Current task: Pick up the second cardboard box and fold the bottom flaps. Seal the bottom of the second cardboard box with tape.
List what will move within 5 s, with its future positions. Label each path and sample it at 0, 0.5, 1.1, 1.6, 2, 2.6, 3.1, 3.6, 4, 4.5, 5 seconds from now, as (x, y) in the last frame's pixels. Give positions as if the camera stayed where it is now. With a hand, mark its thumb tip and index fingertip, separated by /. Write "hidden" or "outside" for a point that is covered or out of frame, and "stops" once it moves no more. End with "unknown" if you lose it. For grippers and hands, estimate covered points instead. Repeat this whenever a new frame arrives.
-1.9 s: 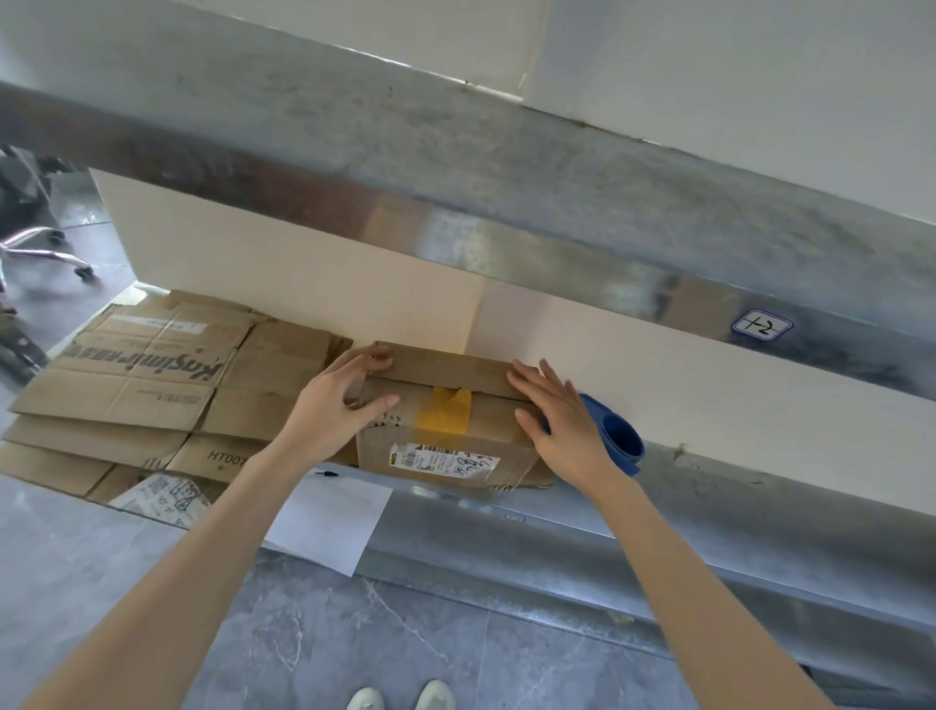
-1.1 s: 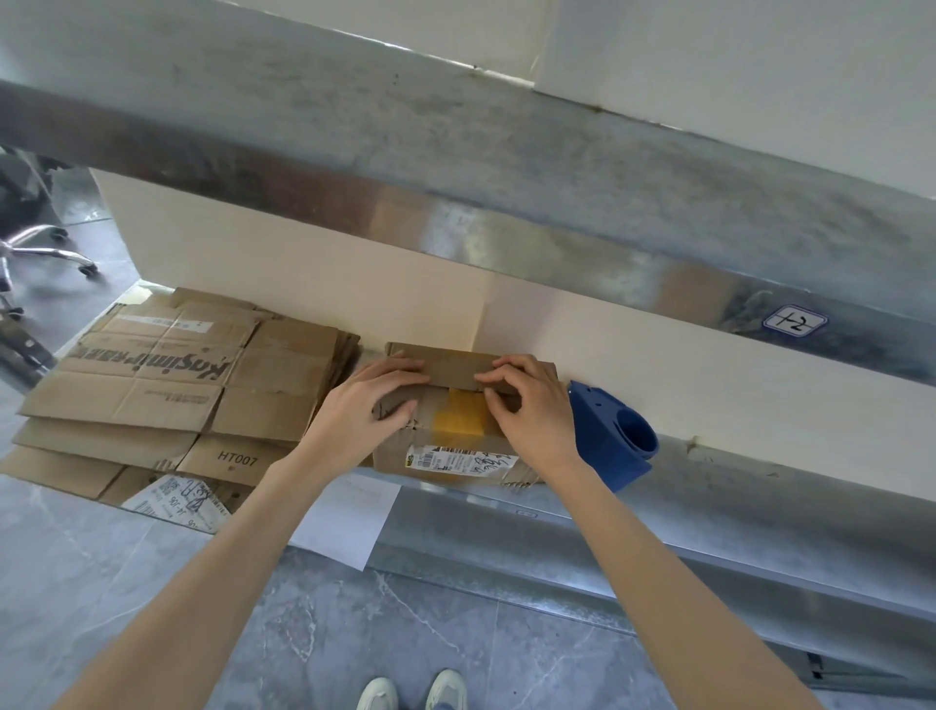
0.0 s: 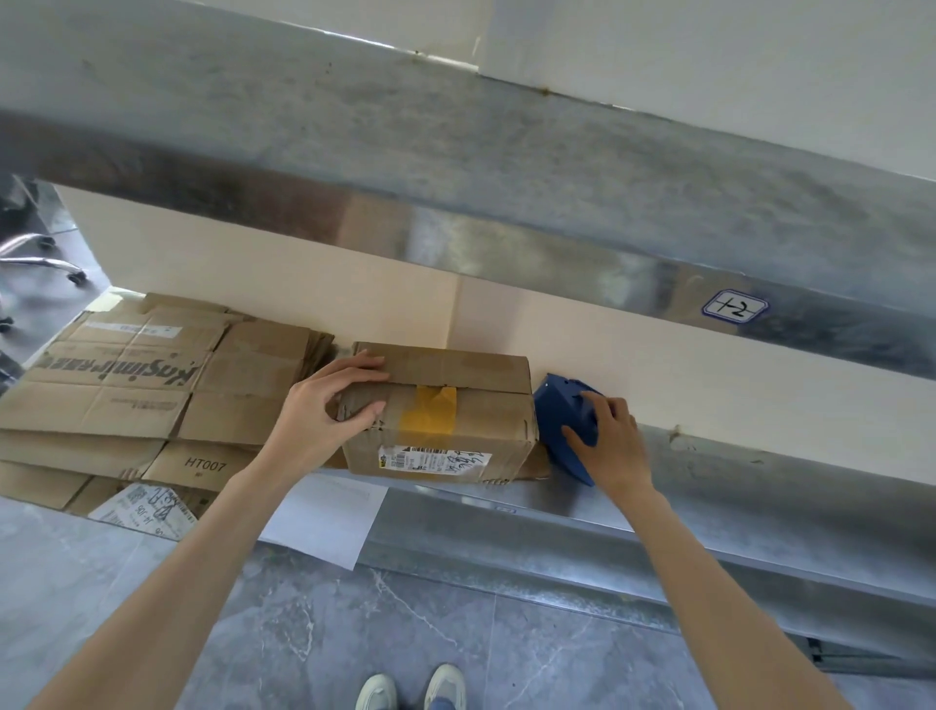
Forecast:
small cardboard box with yellow tape: (437, 414) (439, 413) (445, 418) (436, 440) (448, 425) stops
blue tape dispenser: (569, 425) (572, 428) (592, 378) (428, 385) (429, 386) (430, 391) (531, 401) (505, 399) (487, 390) (487, 383) (488, 381)
left hand: (379, 405)/(387, 381) (377, 407)/(381, 385) (380, 412)/(384, 383) (389, 416)/(380, 365) (364, 375)/(381, 336) (352, 377)/(392, 365) (384, 373)/(396, 362) (383, 397)/(392, 333) (383, 398)/(366, 343) (355, 379)/(347, 349) (363, 384)/(346, 355)
right hand: (568, 431)/(584, 398) (560, 430)/(568, 374) (574, 402)/(598, 325) (427, 402)/(412, 344) (429, 400)/(409, 342) (432, 407)/(410, 347) (526, 412)/(512, 355) (499, 395)/(482, 346) (471, 373)/(445, 345) stops

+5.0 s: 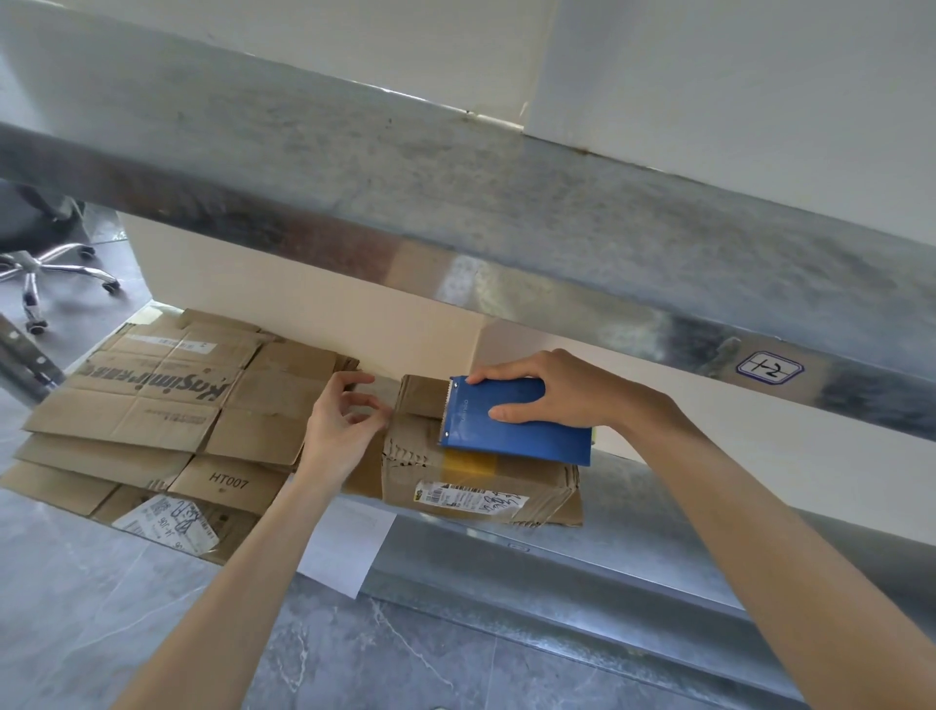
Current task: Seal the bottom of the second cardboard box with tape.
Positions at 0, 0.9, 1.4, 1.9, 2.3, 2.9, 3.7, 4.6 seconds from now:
small cardboard box with yellow tape: (475, 452) (475, 452) (477, 453) (482, 454) (490, 453) (499, 457) (496, 457) (479, 455)
blue tape dispenser: (515, 419) (515, 421) (517, 420) (556, 427) (620, 436) (706, 465) (663, 464) (629, 470)
left hand: (388, 411)/(374, 382) (373, 426)/(364, 404) (463, 482)/(450, 371) (460, 478)/(452, 383) (459, 481)/(461, 385) (457, 481)/(464, 387) (458, 483)/(466, 387) (444, 482)/(451, 384)
right hand: (493, 405)/(469, 375) (491, 408)/(469, 375) (486, 418)/(466, 377) (534, 430)/(509, 380) (599, 439)/(573, 389) (690, 467)/(649, 412) (625, 464)/(600, 415) (610, 467)/(631, 433)

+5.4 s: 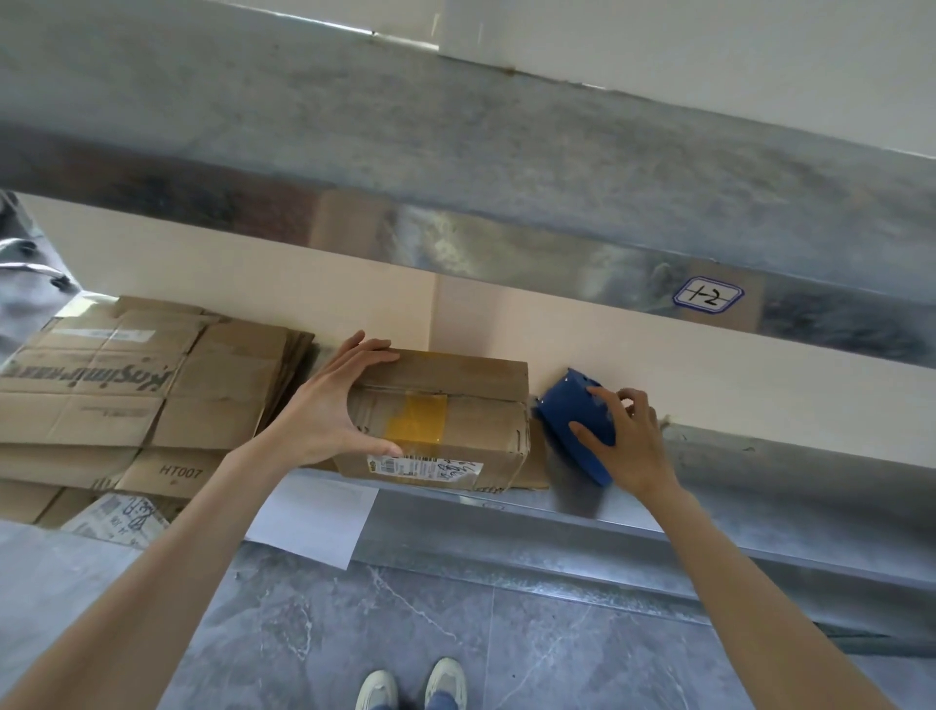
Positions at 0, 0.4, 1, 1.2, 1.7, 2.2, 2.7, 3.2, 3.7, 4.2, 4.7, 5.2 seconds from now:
small cardboard box with yellow tape: (433, 420) (435, 420) (429, 420) (428, 419) (427, 421) (430, 420) (427, 419) (429, 419) (429, 417) (429, 416) (422, 396) (428, 400)
blue tape dispenser: (578, 423) (601, 422) stops
left hand: (402, 451)/(400, 353) (403, 449)/(400, 351) (404, 450)/(405, 353) (400, 451)/(410, 360) (394, 452)/(412, 373) (402, 422)/(390, 344) (413, 384)/(393, 344) (396, 380)/(379, 338) (392, 388)/(372, 336) (395, 386)/(377, 340) (386, 376)/(362, 329) (396, 375)/(369, 337)
right hand: (576, 427)/(590, 395) (485, 376)/(477, 346) (445, 422)/(424, 376) (446, 424)/(424, 375) (442, 434)/(417, 385) (438, 408)/(444, 345) (434, 384)/(457, 348) (449, 384)/(476, 337) (461, 386)/(502, 330) (465, 372)/(487, 349) (469, 361)/(497, 349) (468, 366)/(479, 351)

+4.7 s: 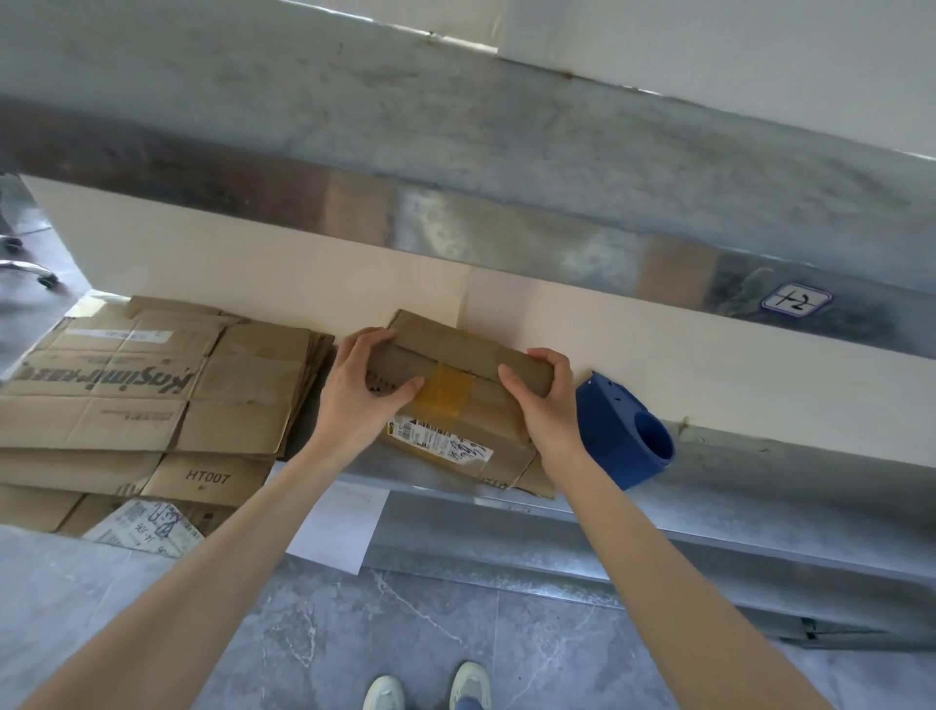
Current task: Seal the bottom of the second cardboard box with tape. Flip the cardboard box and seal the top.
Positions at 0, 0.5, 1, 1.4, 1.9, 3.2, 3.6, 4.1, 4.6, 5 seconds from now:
small cardboard box with yellow tape: (453, 398) (461, 402) (475, 402) (475, 402) (475, 402) (475, 402) (475, 402) (475, 402) (475, 402) (465, 398)
blue tape dispenser: (623, 430) (623, 430) (612, 439) (607, 429) (604, 423) (615, 450) (632, 447) (661, 435) (641, 433) (634, 428)
left hand: (419, 378)/(393, 331) (432, 378)/(403, 340) (516, 417)/(470, 376) (530, 422)/(495, 385) (530, 441)/(483, 403) (537, 456)/(553, 420) (517, 468)/(530, 468) (536, 458)/(527, 452) (512, 448)/(510, 413) (512, 446)/(495, 414)
right hand: (502, 364)/(528, 351) (504, 369)/(512, 354) (606, 403)/(594, 380) (616, 434)/(610, 387) (616, 439)/(597, 378) (637, 490)/(608, 433) (655, 478)/(627, 427) (674, 456)/(646, 399) (653, 455)/(628, 401) (645, 451)/(619, 395)

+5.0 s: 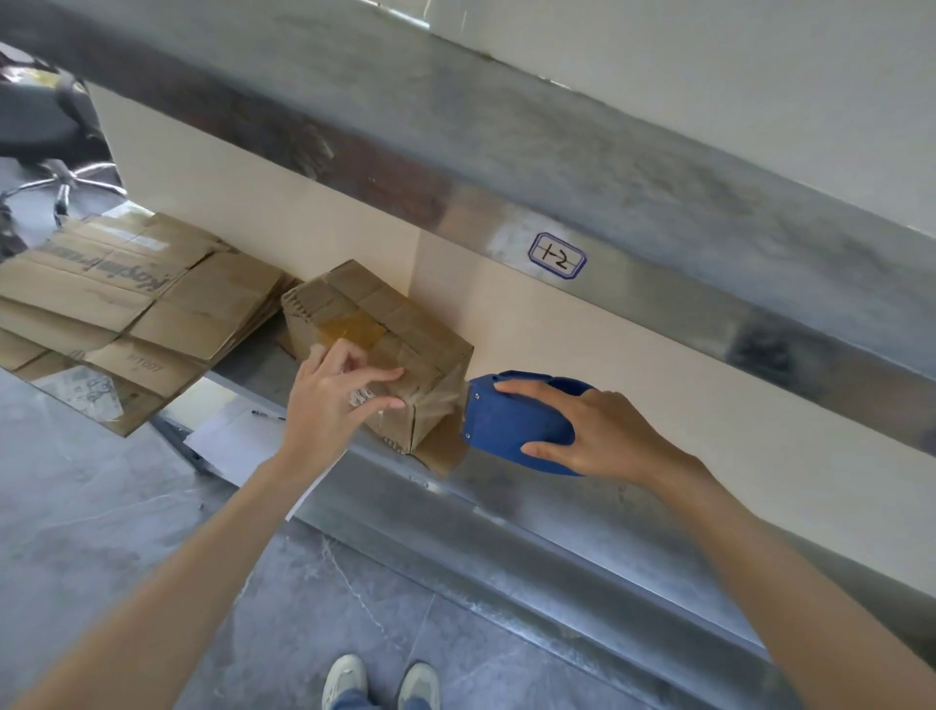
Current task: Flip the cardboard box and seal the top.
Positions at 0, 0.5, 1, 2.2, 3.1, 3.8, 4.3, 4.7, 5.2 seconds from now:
small cardboard box with yellow tape: (379, 353) (379, 352) (379, 353) (337, 365) (344, 368) stops
blue tape dispenser: (528, 422) (524, 411) (523, 405) (429, 410) (505, 394) (469, 385) (458, 393) (489, 412) (489, 418)
left hand: (400, 402)/(398, 372) (402, 410)/(397, 381) (397, 407)/(395, 378) (355, 439)/(370, 374) (352, 432)/(367, 373) stops
right hand: (523, 440)/(503, 376) (524, 430)/(498, 365) (526, 423)/(500, 355) (432, 423)/(391, 365) (505, 406)/(479, 345) (458, 398)/(438, 341) (448, 397)/(443, 343) (481, 418)/(492, 373) (485, 429)/(493, 372)

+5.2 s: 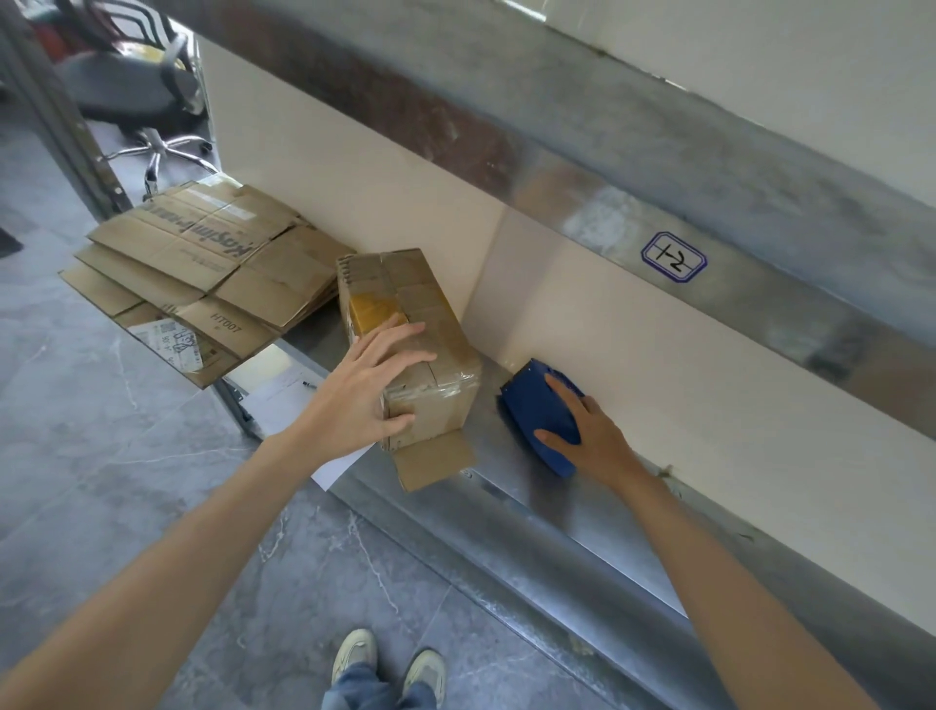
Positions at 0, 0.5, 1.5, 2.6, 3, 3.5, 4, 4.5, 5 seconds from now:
left hand: (416, 413)/(432, 354) (426, 403)/(424, 349) (392, 390)/(406, 361) (403, 383)/(408, 356) (416, 400)/(411, 355) (432, 406)/(422, 356) (365, 335)/(371, 264) (358, 349)/(354, 297) (368, 362)/(372, 277)
right hand: (536, 428)/(550, 372) (461, 395)/(461, 333) (463, 365)/(449, 344) (456, 363)/(451, 343) (450, 392)/(451, 346) (455, 391)/(452, 339) (483, 386)/(470, 334) (414, 406)/(471, 324) (397, 378)/(470, 320)

